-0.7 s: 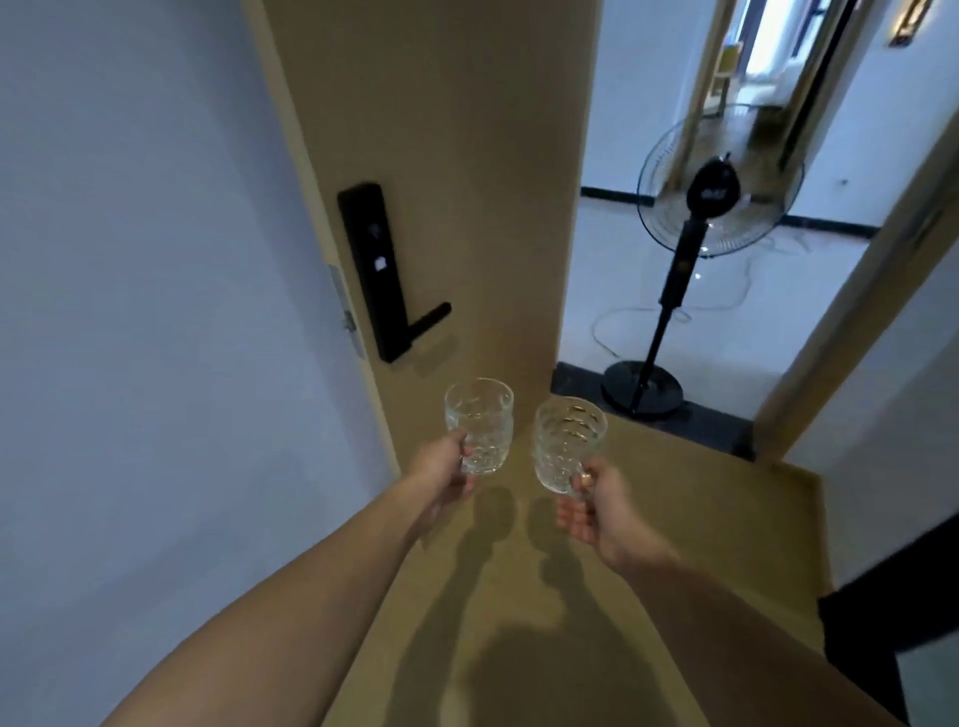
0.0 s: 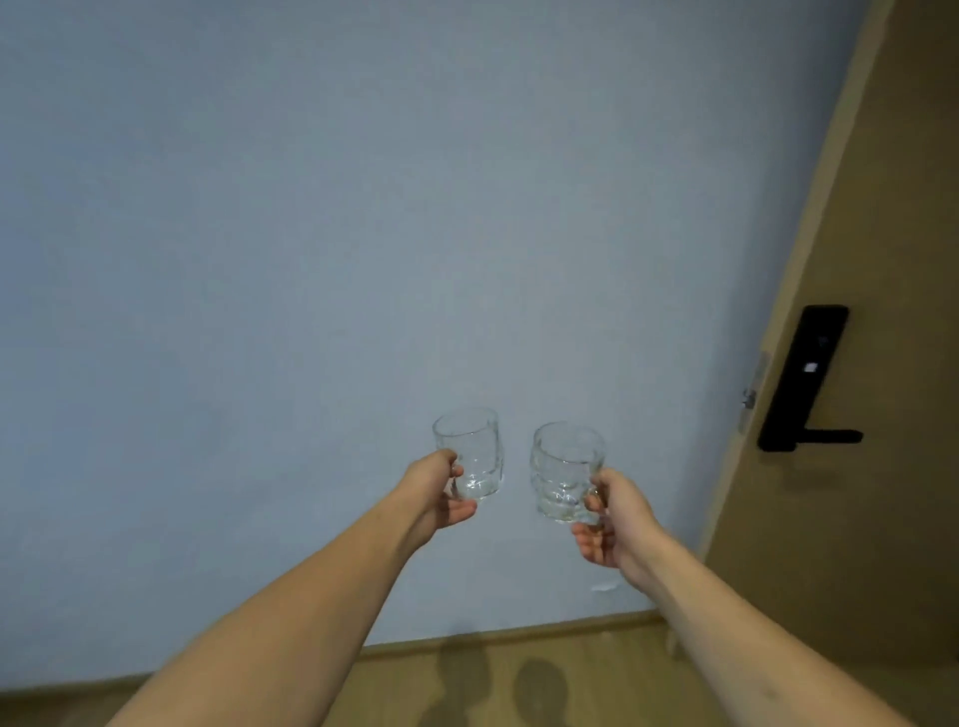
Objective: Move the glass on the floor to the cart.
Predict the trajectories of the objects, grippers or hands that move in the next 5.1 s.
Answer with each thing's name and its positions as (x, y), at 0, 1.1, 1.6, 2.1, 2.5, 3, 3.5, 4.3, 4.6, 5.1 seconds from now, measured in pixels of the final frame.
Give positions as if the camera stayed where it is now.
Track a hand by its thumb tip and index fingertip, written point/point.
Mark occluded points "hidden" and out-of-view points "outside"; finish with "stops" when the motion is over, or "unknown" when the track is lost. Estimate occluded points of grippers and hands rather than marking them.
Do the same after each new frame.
clear dimpled glass mug: (470, 453) outside outside outside outside outside outside outside outside outside
clear ribbed glass mug: (566, 471) outside outside outside outside outside outside outside outside outside
left hand: (458, 461)/(461, 476) outside outside outside outside outside outside outside outside outside
right hand: (594, 480)/(600, 504) outside outside outside outside outside outside outside outside outside

